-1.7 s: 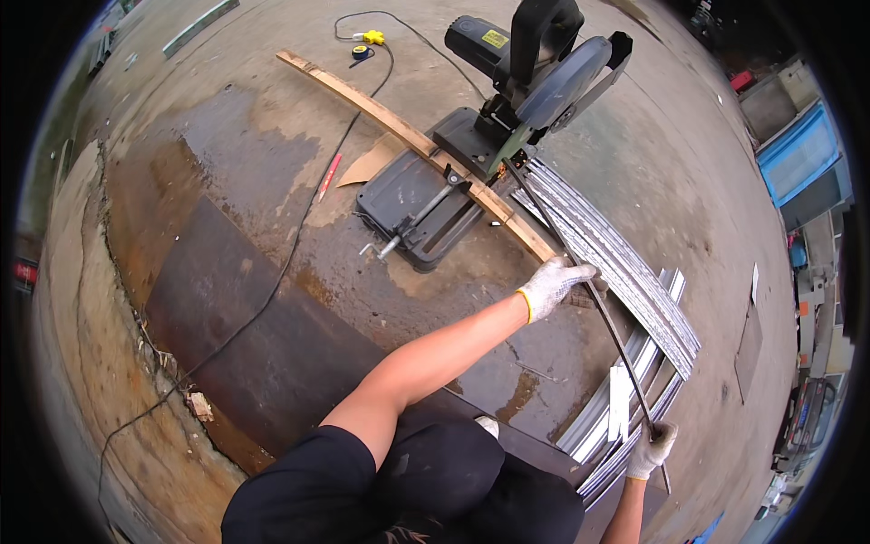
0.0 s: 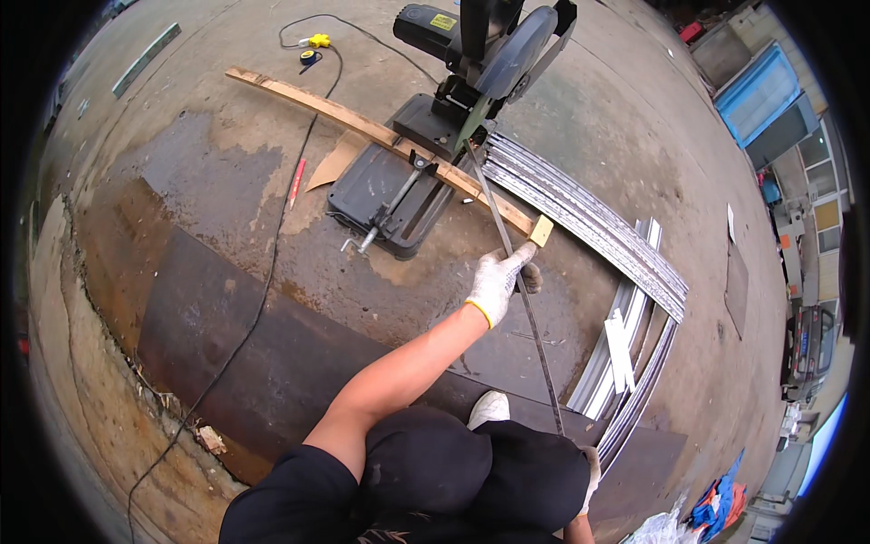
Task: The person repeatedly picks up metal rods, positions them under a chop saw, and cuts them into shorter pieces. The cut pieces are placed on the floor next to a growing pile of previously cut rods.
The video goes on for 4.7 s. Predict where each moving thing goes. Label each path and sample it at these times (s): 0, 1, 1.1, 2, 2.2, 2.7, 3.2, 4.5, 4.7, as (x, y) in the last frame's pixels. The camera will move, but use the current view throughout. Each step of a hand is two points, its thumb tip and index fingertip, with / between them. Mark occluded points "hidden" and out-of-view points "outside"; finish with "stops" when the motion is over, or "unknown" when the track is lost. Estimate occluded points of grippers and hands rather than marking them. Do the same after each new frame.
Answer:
thin metal rod: (530, 316) (573, 298) (656, 286) (591, 334) (571, 324) (539, 320) stops
left hand: (531, 248)/(531, 257) (586, 278)/(571, 264) (656, 342)/(660, 301) (580, 308)/(590, 315) (560, 287)/(569, 290) (532, 273)/(535, 276) (536, 274)/(535, 277) (525, 260)/(532, 260) (529, 262)/(528, 261)
right hand: (567, 458)/(573, 454) (574, 446)/(577, 456) (601, 438)/(600, 449) (666, 429)/(657, 406) (640, 444)/(630, 426) (599, 449)/(590, 435) stops

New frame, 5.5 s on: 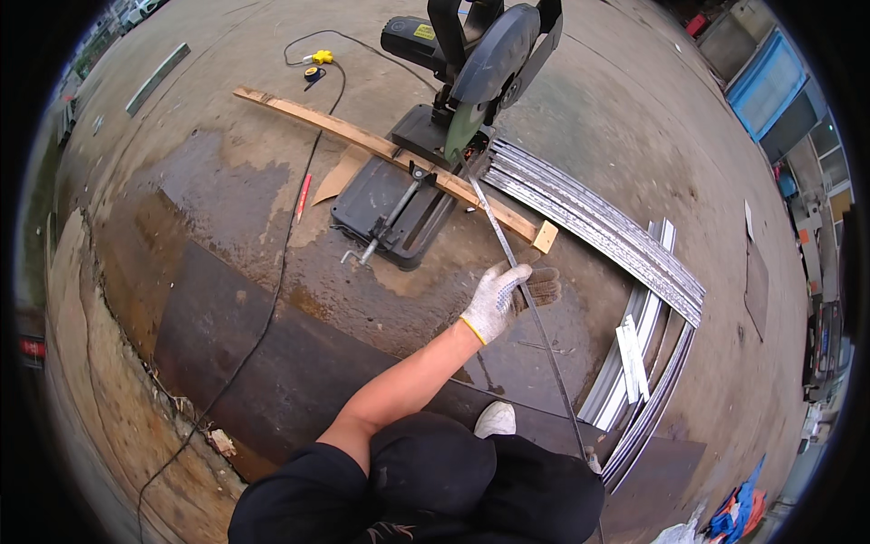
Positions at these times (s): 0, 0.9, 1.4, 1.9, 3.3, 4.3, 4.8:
thin metal rod: (548, 347) (573, 343) (676, 425) (675, 395) hidden hidden hidden
thin metal rod: hidden hidden hidden hidden (607, 311) (549, 319) (542, 322)
left hand: (526, 266)/(536, 266) (577, 304)/(569, 279) (554, 402)/(557, 389) (540, 390)/(539, 380) (564, 297)/(565, 300) (526, 258)/(533, 257) (530, 263)/(529, 270)
right hand: (602, 456)/(593, 443) (614, 465)/(604, 454) (640, 495)/(650, 482) (652, 400)/(642, 394) (616, 414)/(618, 405) (588, 437)/(595, 428) (577, 442)/(579, 434)

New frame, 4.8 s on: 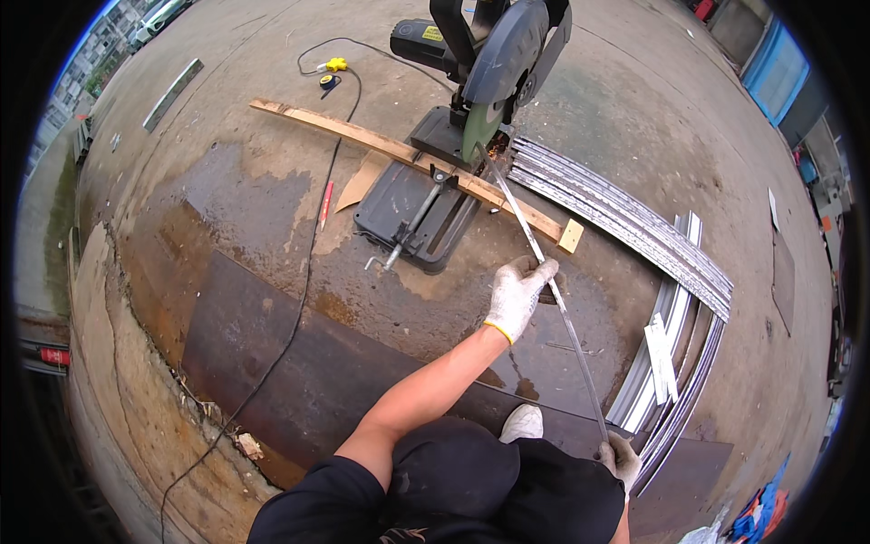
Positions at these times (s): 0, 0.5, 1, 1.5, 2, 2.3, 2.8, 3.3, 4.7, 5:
thin metal rod: (568, 324) (556, 325) (559, 328) (554, 322) (551, 321) (552, 323) (565, 323) (575, 322) (622, 345) (599, 343)
left hand: (554, 263)/(553, 270) (548, 266)/(541, 269) (542, 263)/(550, 259) (546, 264)/(544, 265) (544, 261)/(539, 263) (544, 261)/(547, 265) (547, 249)/(549, 255) (544, 251)/(552, 236) (621, 319)/(638, 330) (600, 319)/(608, 326)
right hand: (604, 445)/(606, 437) (587, 452)/(583, 448) (585, 457)/(598, 450) (583, 455)/(599, 436) (579, 456)/(583, 441) (574, 454)/(582, 441) (599, 451)/(608, 446) (611, 440)/(620, 435) (707, 409)/(689, 384) (637, 445)/(650, 434)

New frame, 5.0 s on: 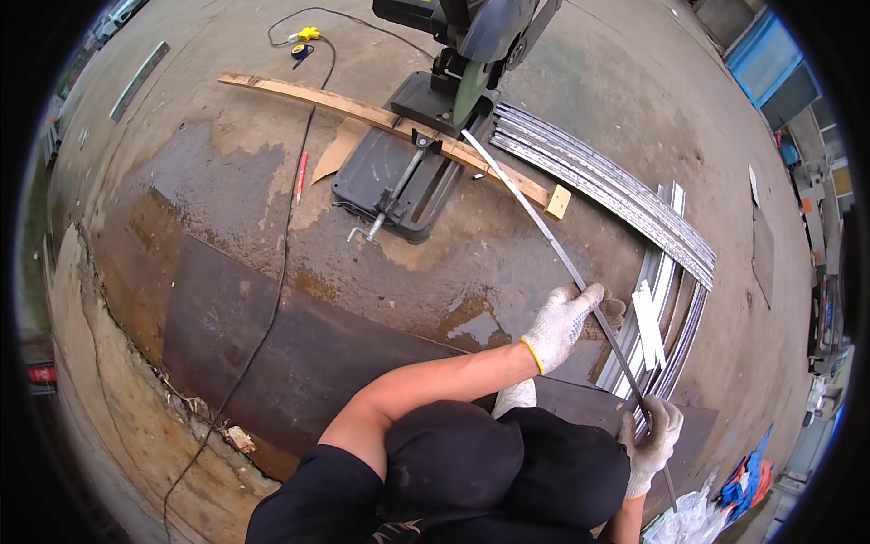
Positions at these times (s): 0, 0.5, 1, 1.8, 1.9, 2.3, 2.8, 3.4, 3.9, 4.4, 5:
thin metal rod: (597, 310) (552, 301) (552, 299) (551, 296) (549, 299) (548, 298) (546, 300) (543, 307) (544, 313) (543, 308) (550, 315)
left hand: (598, 285)/(606, 293) (562, 271)/(555, 278) (560, 267)/(555, 272) (548, 263)/(551, 263) (546, 262)/(550, 263) (542, 262)/(549, 252) (548, 265)/(544, 263) (548, 267)/(544, 268) (540, 266)/(548, 256) (546, 261)/(543, 258) (552, 267)/(561, 269)
right hand: (638, 412)/(650, 400) (584, 426)/(581, 429) (587, 422)/(583, 419) (575, 420)/(586, 408) (571, 419)/(581, 408) (577, 418)/(582, 412) (567, 418)/(570, 409) (564, 417)/(572, 415) (568, 414)/(567, 415) (568, 416)/(575, 406) (575, 418)/(592, 420)

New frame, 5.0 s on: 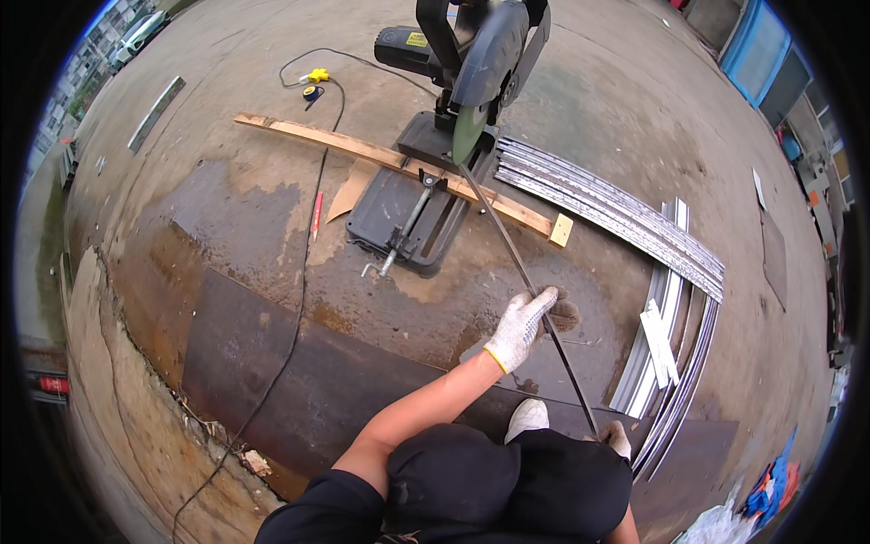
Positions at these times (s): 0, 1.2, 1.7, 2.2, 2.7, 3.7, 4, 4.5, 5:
thin metal rod: (556, 340) (694, 397) hidden hidden hidden hidden hidden hidden hidden
thin metal rod: hidden hidden (612, 234) (622, 250) (641, 277) (552, 315) (561, 310) (560, 313) (551, 312)
left hand: (553, 293)/(564, 295) (575, 383)/(580, 369) (566, 372)/(567, 361) (569, 364)/(566, 354) (564, 320)/(566, 318) (550, 276)/(552, 272) (551, 271)/(553, 264) (549, 276)/(551, 273) (548, 279)/(539, 280)
right hand: (586, 439)/(603, 440) (669, 443)/(669, 448) (647, 261)/(653, 255) (650, 271)/(651, 265) (654, 285)/(660, 291) (599, 430)/(600, 429) (607, 425)/(614, 419) (609, 427)/(611, 420) (595, 432)/(590, 429)

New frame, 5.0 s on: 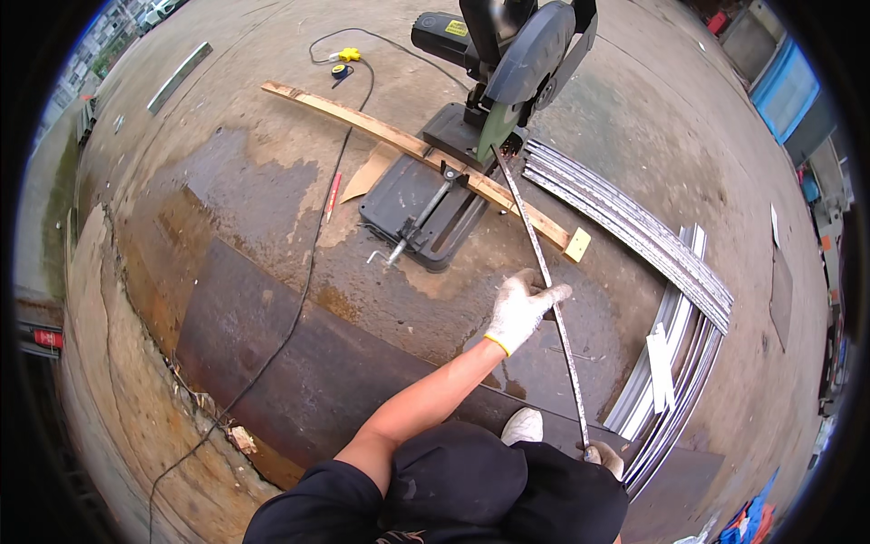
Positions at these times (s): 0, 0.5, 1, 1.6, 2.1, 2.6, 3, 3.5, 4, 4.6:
thin metal rod: (560, 324) (561, 329) (562, 330) (560, 332) (556, 328) (558, 332) (557, 329) (562, 329) (592, 331) (727, 441)
left hand: (563, 290)/(553, 290) (560, 289)/(561, 285) (559, 286)/(557, 280) (554, 285)/(556, 275) (553, 282)/(545, 274) (552, 274)/(557, 275) (549, 270)/(552, 268) (551, 267)/(551, 261) (579, 293)/(586, 274) (635, 430)/(636, 436)
right hand: (588, 450)/(583, 447) (578, 455)/(581, 448) (581, 446)/(584, 435) (580, 448)/(594, 440) (578, 446)/(575, 434) (576, 448)/(586, 439) (570, 446)/(574, 432) (580, 443)/(588, 425) (611, 449)/(613, 442) (789, 449)/(774, 444)

